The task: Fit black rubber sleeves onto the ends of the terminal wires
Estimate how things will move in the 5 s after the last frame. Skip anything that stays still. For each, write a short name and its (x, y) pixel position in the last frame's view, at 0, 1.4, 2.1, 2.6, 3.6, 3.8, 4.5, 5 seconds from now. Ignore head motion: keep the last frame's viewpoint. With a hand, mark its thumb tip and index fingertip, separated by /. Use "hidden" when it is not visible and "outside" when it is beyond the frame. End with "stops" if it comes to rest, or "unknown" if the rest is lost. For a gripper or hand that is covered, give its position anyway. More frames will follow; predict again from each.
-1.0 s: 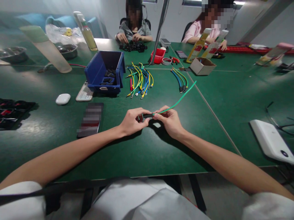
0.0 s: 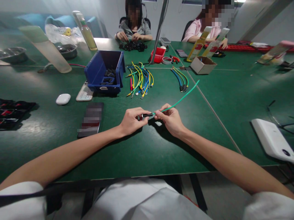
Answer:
green-yellow terminal wire: (178, 101) (175, 103) (190, 101) (191, 99) (155, 98) (158, 97) (170, 82) (181, 64)
black rubber sleeve: (147, 115) (149, 116) (155, 118) (156, 117) (154, 125) (155, 124) (166, 106) (182, 85)
left hand: (148, 118)/(152, 115) (149, 119)/(153, 115) (155, 124)/(158, 117) (155, 120)/(157, 120) (150, 127)/(148, 126) (150, 126)/(150, 123) (151, 124)/(152, 120) (150, 124)/(150, 124)
right hand: (156, 112)/(161, 111) (156, 112)/(161, 112) (159, 109)/(163, 110) (158, 109)/(161, 109) (149, 119)/(147, 109) (150, 117)/(149, 106) (163, 101)/(168, 90) (178, 83)/(181, 70)

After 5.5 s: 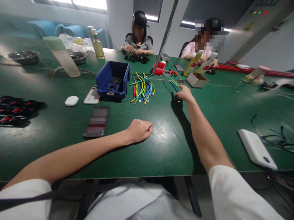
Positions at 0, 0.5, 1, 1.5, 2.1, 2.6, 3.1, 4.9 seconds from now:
left hand: (151, 129)/(150, 129) (152, 128)/(151, 129) (152, 129)/(151, 129) (152, 129)/(151, 129) (128, 88)/(127, 87) (119, 89)/(117, 92) (119, 89)/(117, 92) (118, 89)/(119, 88)
right hand: (176, 95)/(178, 87) (175, 95)/(176, 89) (176, 95)/(175, 94) (177, 96)/(174, 95) (156, 92)/(157, 94) (145, 97)/(147, 95) (146, 96)/(146, 93) (145, 96)/(148, 97)

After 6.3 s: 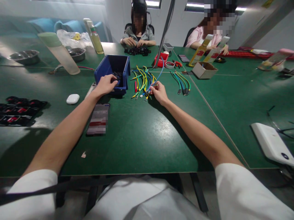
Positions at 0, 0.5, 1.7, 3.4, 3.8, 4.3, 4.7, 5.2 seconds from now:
blue terminal wire: (159, 76) (160, 74) (162, 70) (162, 72) (166, 74) (171, 82) (175, 93) (179, 96)
black rubber sleeve: hidden hidden (120, 83) (148, 113) stops
left hand: (117, 82)/(117, 80) (118, 82)/(118, 82) (122, 82)/(120, 80) (152, 116)/(152, 113) stops
right hand: (150, 87)/(152, 86) (150, 88)/(152, 87) (150, 88)/(151, 87) (150, 88)/(152, 87) (152, 90)/(155, 89) (156, 98)/(159, 97) (159, 104)/(162, 103) (161, 106)/(169, 103)

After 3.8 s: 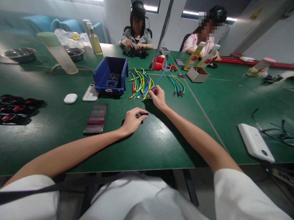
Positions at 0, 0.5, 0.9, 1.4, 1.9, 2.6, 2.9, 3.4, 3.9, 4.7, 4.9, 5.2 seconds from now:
blue terminal wire: (162, 77) (166, 85) (169, 95) (173, 98) (173, 101) (176, 100) (175, 100) (173, 101) stops
right hand: (149, 91)/(151, 91) (152, 99)/(155, 98) (155, 105)/(158, 104) (157, 107)/(164, 104) (154, 109)/(162, 107) (154, 110)/(161, 108) (153, 110)/(160, 108) (152, 110)/(159, 108) (152, 111)/(158, 109) stops

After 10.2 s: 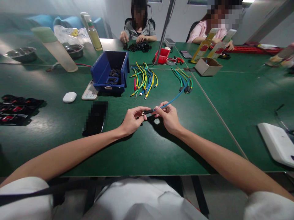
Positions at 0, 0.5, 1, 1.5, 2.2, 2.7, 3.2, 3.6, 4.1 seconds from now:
blue terminal wire: (175, 98) (174, 99) (175, 102) (179, 102) (178, 96) (177, 97) (171, 105) (166, 104) (154, 102)
black rubber sleeve: (149, 111) (148, 111) (147, 115) (151, 115) (152, 115) (151, 117) (148, 120) (151, 121) (151, 124)
left hand: (146, 118)/(151, 111) (147, 116)/(152, 111) (147, 119)/(151, 116) (152, 119)/(150, 119) (153, 118)/(152, 118) (154, 120)/(149, 120) (148, 123)/(147, 124) (148, 122)/(145, 125) (150, 125)/(147, 127)
right hand: (155, 107)/(160, 107) (156, 107)/(161, 107) (154, 109)/(160, 109) (153, 111)/(155, 111) (152, 110)/(155, 109) (150, 112)/(154, 112) (150, 115)/(157, 117) (151, 114)/(153, 118) (148, 117)/(146, 109)

